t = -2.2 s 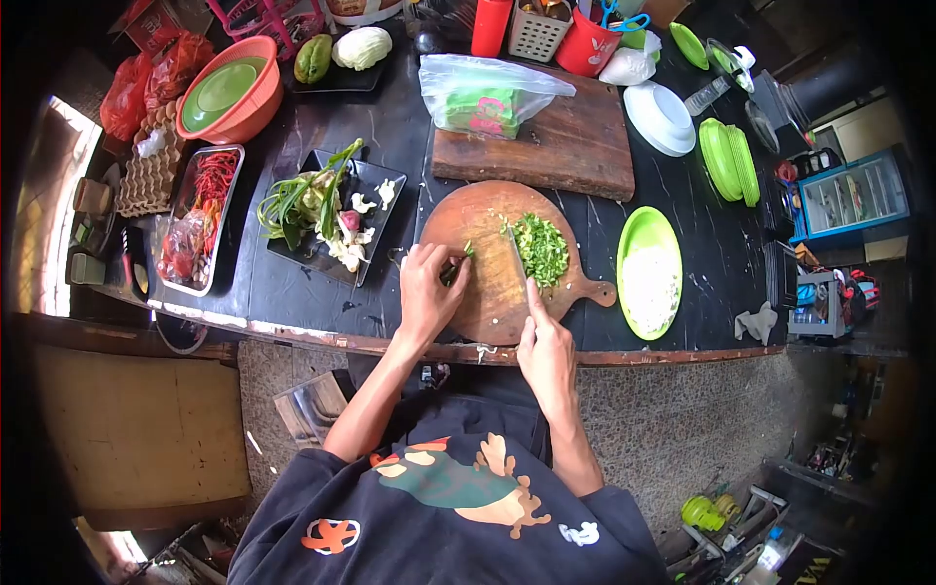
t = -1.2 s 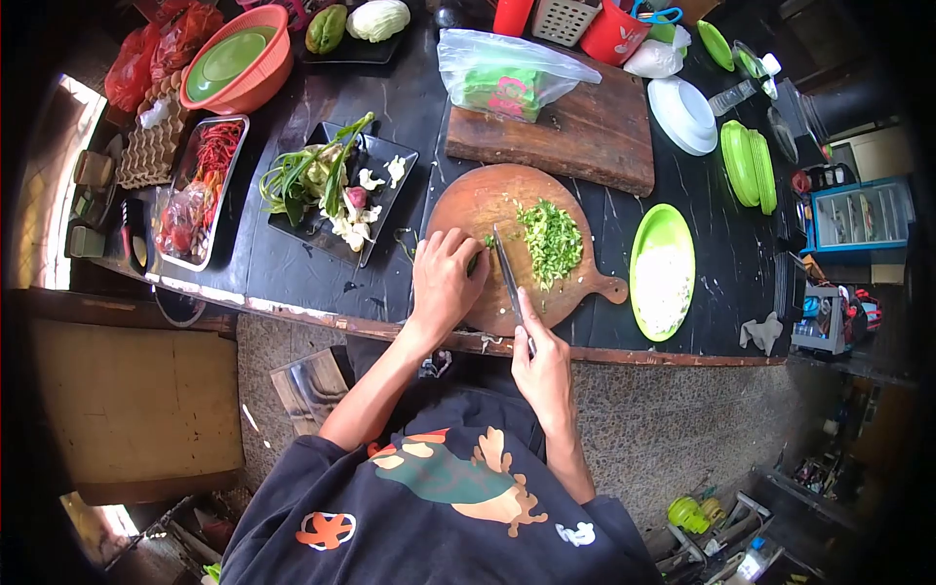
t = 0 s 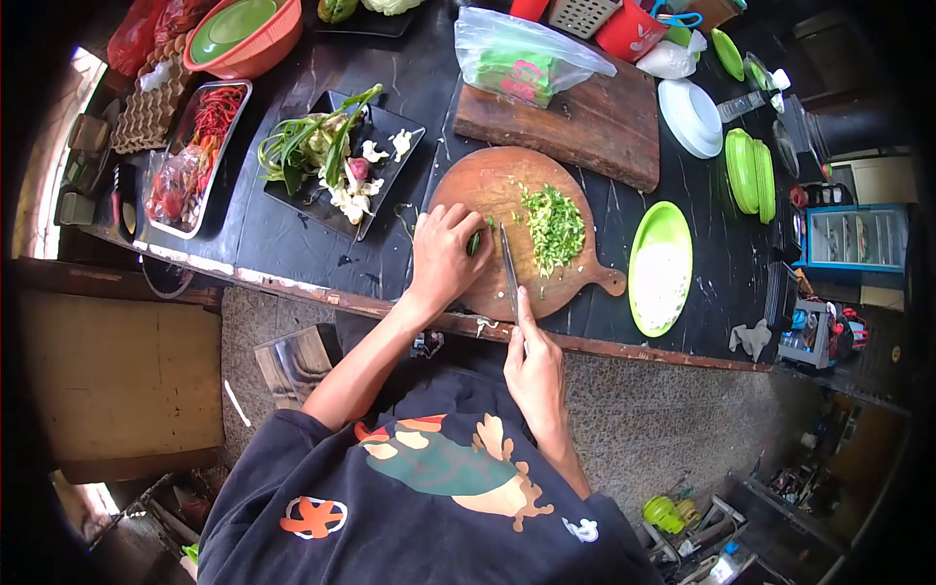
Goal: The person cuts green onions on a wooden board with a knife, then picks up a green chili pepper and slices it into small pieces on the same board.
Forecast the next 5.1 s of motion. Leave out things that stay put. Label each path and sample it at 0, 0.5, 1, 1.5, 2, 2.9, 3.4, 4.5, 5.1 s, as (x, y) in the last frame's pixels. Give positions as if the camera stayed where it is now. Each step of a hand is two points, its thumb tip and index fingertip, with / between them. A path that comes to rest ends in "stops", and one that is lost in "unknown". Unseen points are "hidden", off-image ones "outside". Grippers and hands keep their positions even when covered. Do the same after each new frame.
kitchen knife: (512, 275) (499, 243) (520, 245) (509, 280) (490, 227) (507, 275) (492, 240) (502, 277) (488, 241)
right hand: (517, 332)/(524, 283) (510, 306)/(509, 254) (525, 302)/(530, 255) (522, 341)/(522, 295) (504, 290)/(502, 239) (513, 330)/(519, 283) (507, 301)/(507, 252) (517, 337)/(515, 288) (499, 316)/(499, 258)

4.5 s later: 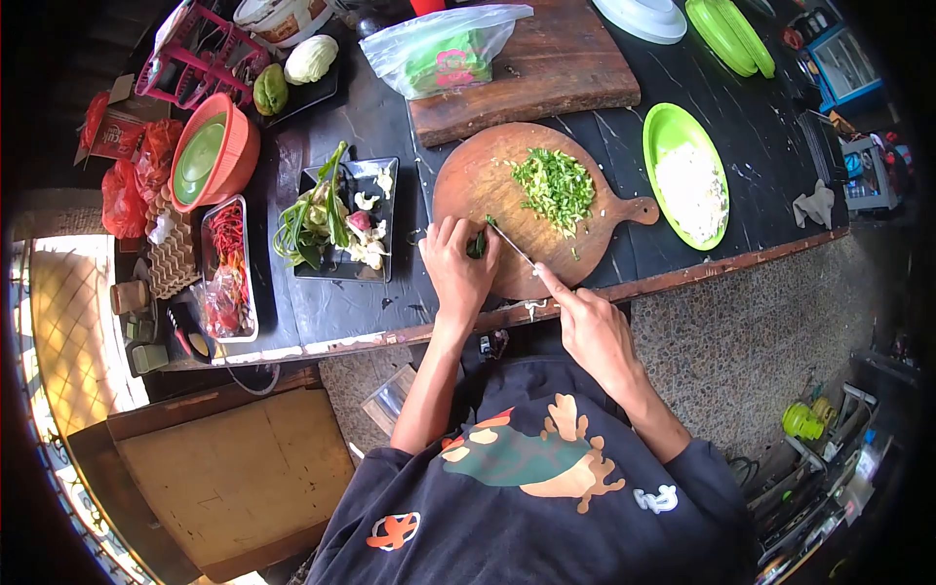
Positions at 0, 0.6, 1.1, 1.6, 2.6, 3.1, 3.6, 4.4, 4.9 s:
kitchen knife: (525, 257) (496, 230) (522, 206) (538, 214) (524, 233) (532, 234) (524, 235) (537, 221) (527, 250)
right hand: (565, 307)/(541, 262) (541, 294)/(512, 240) (558, 263)/(536, 212) (564, 268)/(553, 218) (553, 282)/(538, 234) (556, 281)/(546, 233) (550, 277)/(540, 230) (561, 275)/(550, 227) (559, 301)/(539, 255)

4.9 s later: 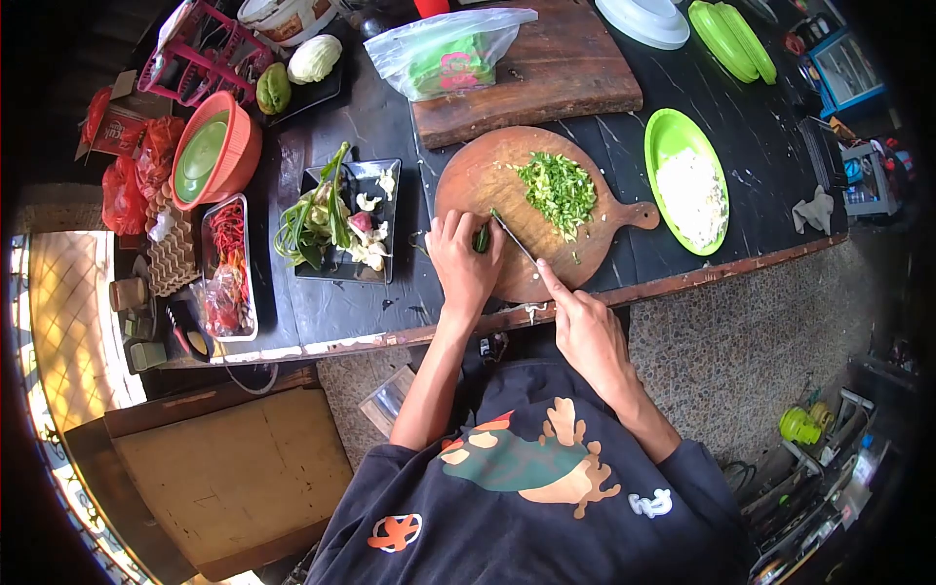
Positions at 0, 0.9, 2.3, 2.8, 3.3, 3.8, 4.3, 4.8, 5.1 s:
kitchen knife: (528, 253) (549, 236) (524, 225) (525, 265) (492, 223) (497, 230) (527, 222) (523, 267) (489, 228)
right hand: (560, 305)/(541, 259) (569, 278)/(563, 229) (554, 282)/(535, 235) (555, 322)/(539, 275) (534, 278)/(507, 233) (539, 283)/(512, 240) (554, 279)/(536, 233) (559, 322)/(537, 273) (529, 283)/(503, 237)

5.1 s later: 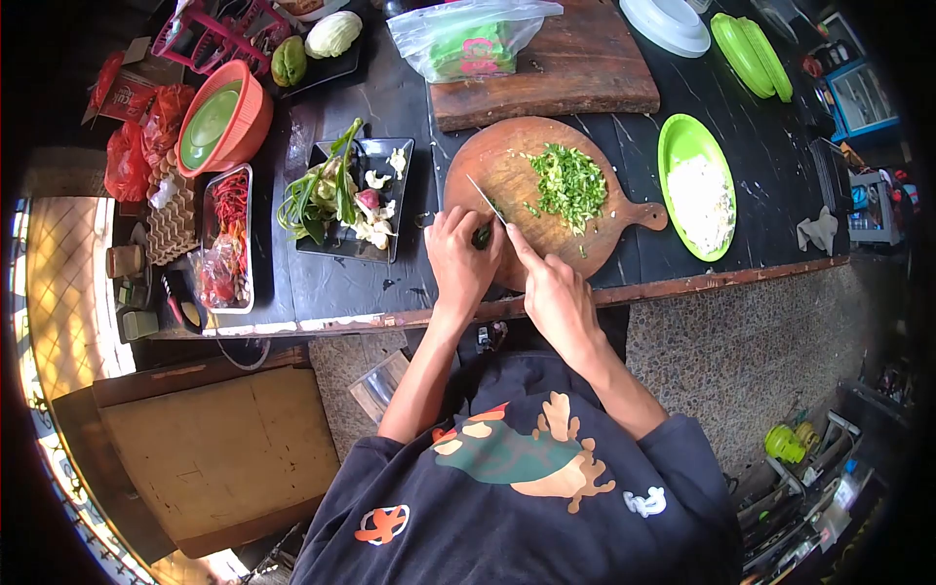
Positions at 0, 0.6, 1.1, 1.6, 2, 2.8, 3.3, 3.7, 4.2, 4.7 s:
kitchen knife: (499, 215) (541, 216) (527, 250) (505, 229) (526, 215) (534, 252) (504, 216) (510, 217) (541, 211) (524, 251)
right hand: (534, 273)/(511, 225) (567, 273)/(555, 225) (555, 304)/(543, 257) (541, 287)/(520, 236) (556, 276)/(539, 225) (562, 311)/(549, 263) (540, 272)/(516, 224) (546, 273)/(524, 225) (565, 268)/(555, 220) (551, 307)/(536, 259)

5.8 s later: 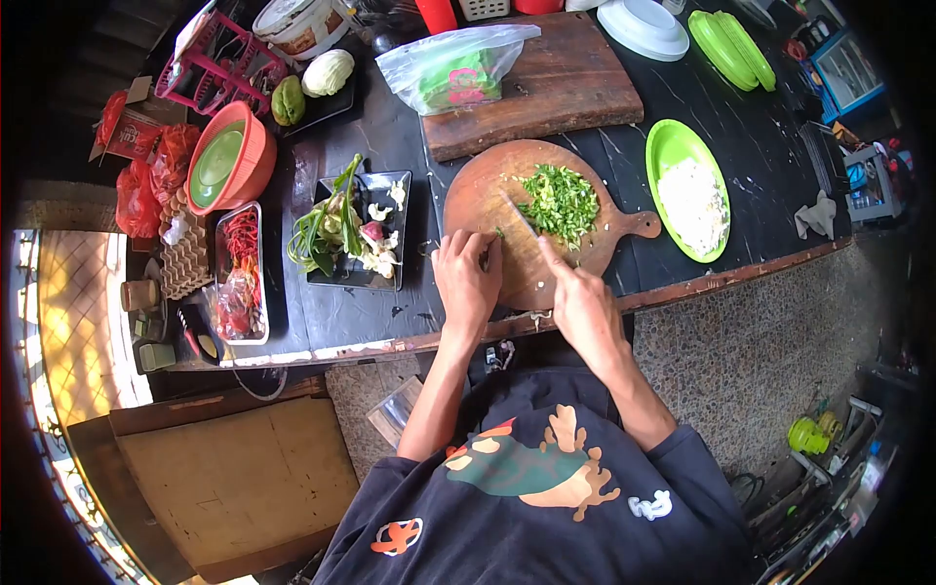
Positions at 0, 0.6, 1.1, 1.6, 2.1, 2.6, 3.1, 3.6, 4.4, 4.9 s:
kitchen knife: (532, 231) (533, 263) (503, 240) (534, 240) (525, 266) (500, 237) (535, 234) (522, 269) (524, 242) (524, 261)
right hand: (561, 283)/(541, 237) (559, 312)/(545, 268) (538, 295)/(515, 248) (564, 291)/(545, 245) (556, 317)/(538, 269) (539, 284)/(515, 240) (563, 286)/(547, 236) (555, 322)/(533, 273) (559, 292)/(537, 246) (558, 312)/(536, 265)

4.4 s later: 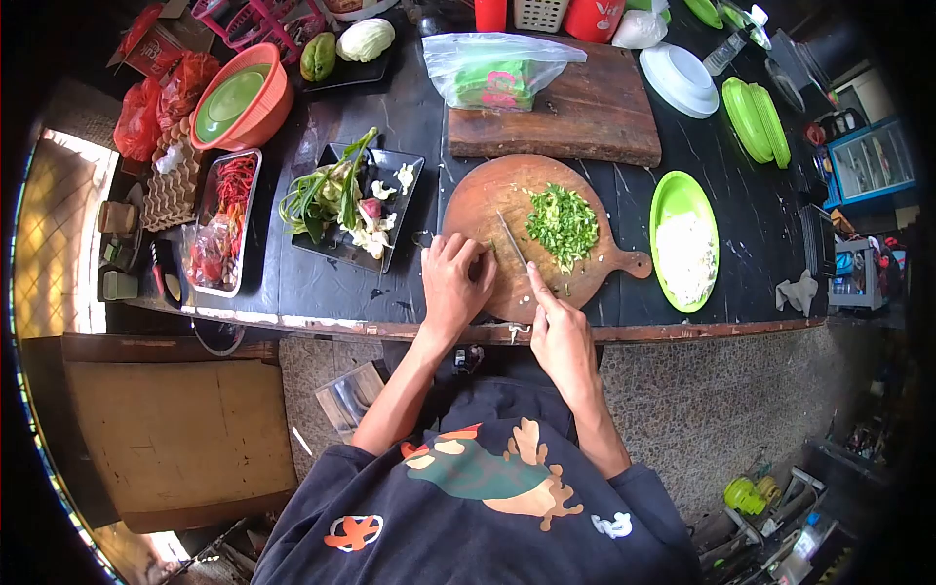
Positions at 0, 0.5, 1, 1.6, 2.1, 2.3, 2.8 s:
kitchen knife: (521, 254) (517, 273) (500, 261) (538, 254) (510, 282) (509, 283) (498, 256)
right hand: (543, 310)/(533, 261) (538, 329)/(529, 279) (526, 323)/(514, 271) (551, 308)/(547, 260) (528, 336)/(521, 288) (529, 339)/(523, 288) (520, 308)/(511, 261)

